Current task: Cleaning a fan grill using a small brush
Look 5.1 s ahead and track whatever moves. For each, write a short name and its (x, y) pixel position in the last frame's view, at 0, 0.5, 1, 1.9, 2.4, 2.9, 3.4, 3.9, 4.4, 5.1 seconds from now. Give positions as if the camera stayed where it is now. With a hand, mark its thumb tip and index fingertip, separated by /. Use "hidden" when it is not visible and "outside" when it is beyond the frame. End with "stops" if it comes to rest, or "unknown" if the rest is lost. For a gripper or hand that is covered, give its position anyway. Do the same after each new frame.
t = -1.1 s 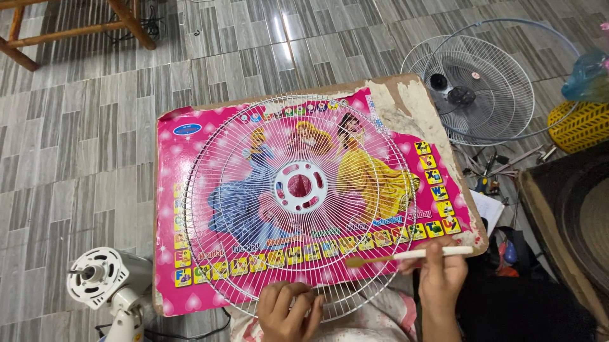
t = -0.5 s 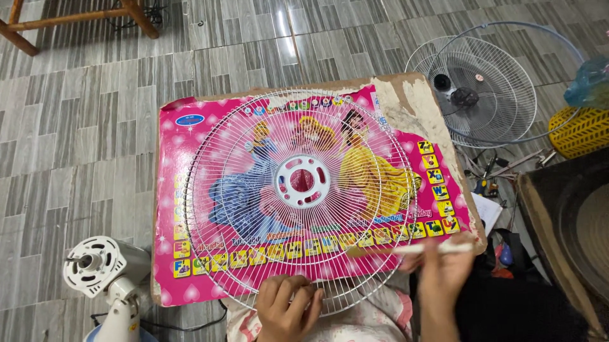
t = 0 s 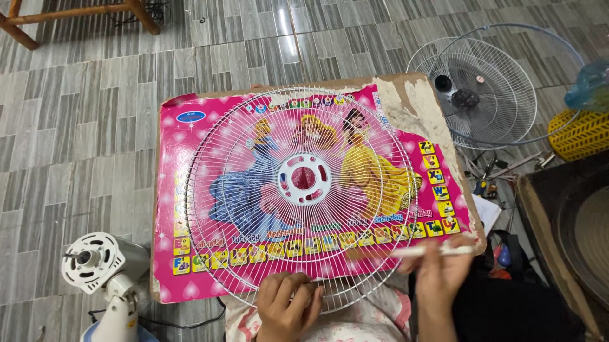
white wire fan grill: (304, 179) (302, 180) (304, 177) (318, 177) (327, 192) (334, 196) (329, 184) stops
small white-handled brush: (411, 252) (428, 247) (456, 246) (402, 275) (424, 276) (437, 276) (406, 280) (431, 269) (425, 273) (435, 254)
left hand: (321, 284)/(313, 288) (305, 284)/(288, 272) (264, 272)/(241, 228) (344, 305)/(320, 251) (343, 309)/(328, 260) (349, 314)/(334, 267) (338, 301)/(328, 269) (335, 299)/(329, 272) stops
right hand: (425, 249)/(443, 247) (454, 235)/(470, 229) (477, 236)/(483, 233) (423, 265)/(419, 264) unknown

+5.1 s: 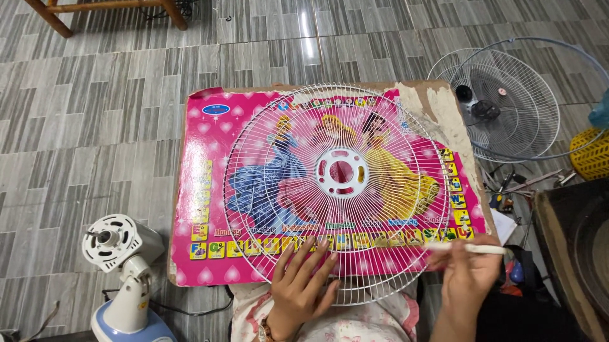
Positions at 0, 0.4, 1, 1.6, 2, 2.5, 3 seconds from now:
small white-handled brush: (440, 246) (402, 268) (404, 271) (440, 254) (468, 234) (453, 264) (431, 273)
right hand: (450, 247)/(467, 242) (420, 263)/(417, 258) (428, 263)/(426, 257) (464, 244)/(461, 241) (475, 240)/(476, 241) (461, 264)/(472, 265) (446, 278)/(456, 274)

